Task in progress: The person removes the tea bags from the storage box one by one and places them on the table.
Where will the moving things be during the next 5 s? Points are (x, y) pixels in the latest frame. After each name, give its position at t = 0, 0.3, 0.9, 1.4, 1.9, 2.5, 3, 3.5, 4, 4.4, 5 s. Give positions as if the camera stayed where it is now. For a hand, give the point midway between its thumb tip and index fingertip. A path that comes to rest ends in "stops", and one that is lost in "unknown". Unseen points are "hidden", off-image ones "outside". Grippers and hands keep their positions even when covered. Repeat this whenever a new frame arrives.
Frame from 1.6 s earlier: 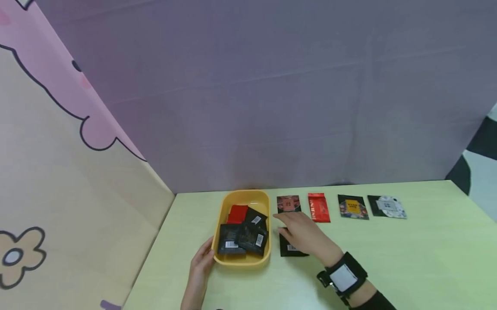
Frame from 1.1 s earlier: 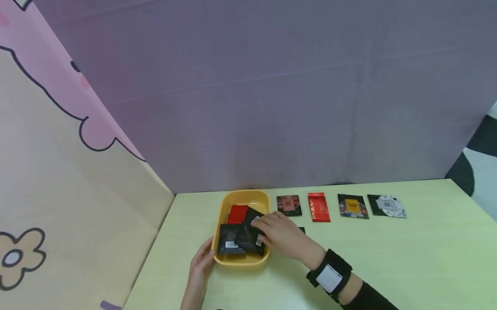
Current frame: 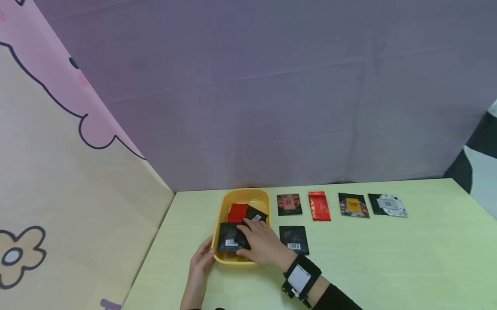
black tea bag with side barcode: (244, 239) (244, 240) (244, 239) (244, 238) (243, 239) (239, 240) (253, 237) (272, 231) (300, 232) (317, 230) (321, 239)
right hand: (238, 239) (240, 238) (239, 238) (239, 237) (236, 237) (228, 243) (243, 240) (264, 235) (291, 235) (309, 233) (315, 244)

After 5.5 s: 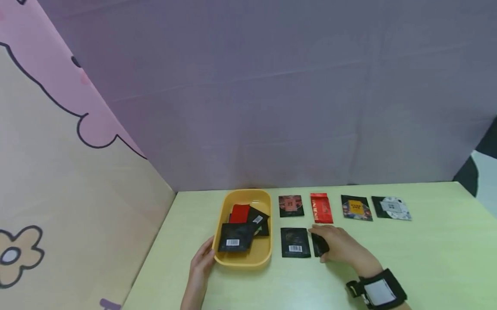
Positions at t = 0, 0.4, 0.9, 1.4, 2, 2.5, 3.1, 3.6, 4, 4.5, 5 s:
large black tea bag with barcode: (235, 238) (235, 238) (235, 238) (233, 238) (232, 238) (229, 239) (229, 238) (230, 238) (238, 234) (248, 235) (271, 231)
right hand: (316, 247) (301, 233) (257, 242) (240, 242) (232, 243) (231, 242) (231, 241) (232, 239) (236, 237) (247, 236) (270, 234)

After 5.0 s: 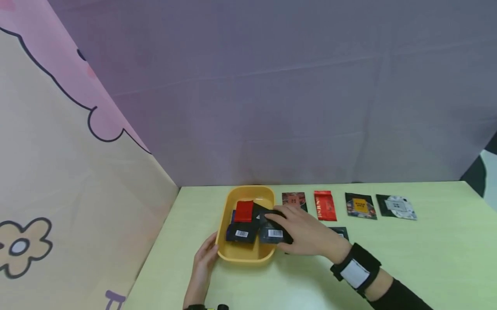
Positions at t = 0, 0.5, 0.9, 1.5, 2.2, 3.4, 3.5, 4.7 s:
large black tea bag with barcode: (275, 228) (290, 235) (307, 244) (334, 247) (354, 243) (369, 239) stops
right hand: (273, 230) (286, 237) (302, 246) (330, 248) (351, 243) (366, 242) (366, 242) (351, 235)

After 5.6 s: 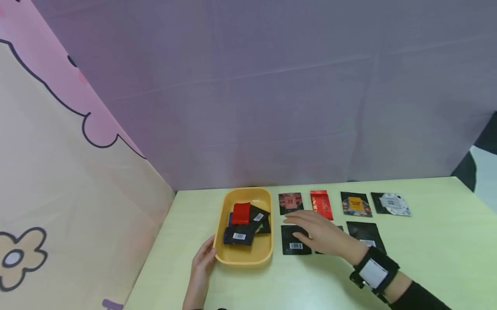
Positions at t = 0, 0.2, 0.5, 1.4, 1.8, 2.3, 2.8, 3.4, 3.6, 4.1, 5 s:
black tea bag with greenish front: (240, 233) (240, 233) (240, 233) (239, 233) (237, 233) (235, 233) (233, 228) (234, 236) (242, 233) (260, 231) (321, 237)
right hand: (290, 229) (280, 230) (259, 235) (242, 237) (241, 240) (243, 238) (240, 229) (242, 232) (249, 231) (270, 232) (331, 235)

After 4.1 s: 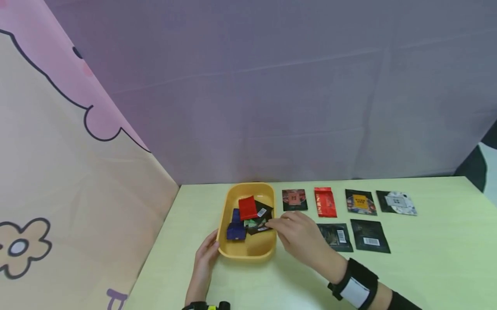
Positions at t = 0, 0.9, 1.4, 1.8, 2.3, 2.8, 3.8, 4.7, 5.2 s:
black tea bag with greenish front: (263, 227) (325, 234) (361, 229) (386, 230) (402, 230) (409, 234) stops
right hand: (273, 228) (335, 233) (371, 230) (399, 232) (412, 232) (424, 243) (418, 248) (328, 233) (298, 224)

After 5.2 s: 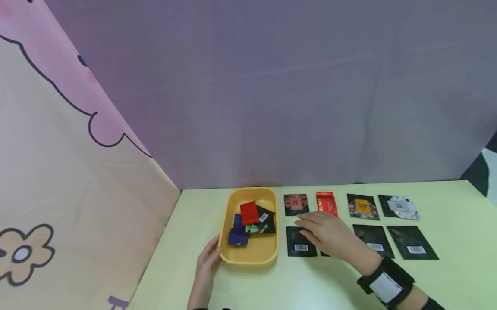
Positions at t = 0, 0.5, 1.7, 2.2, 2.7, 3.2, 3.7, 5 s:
right hand: (300, 229) (281, 223) (248, 233) (244, 242) (240, 242) (239, 240) (235, 242) (234, 245)

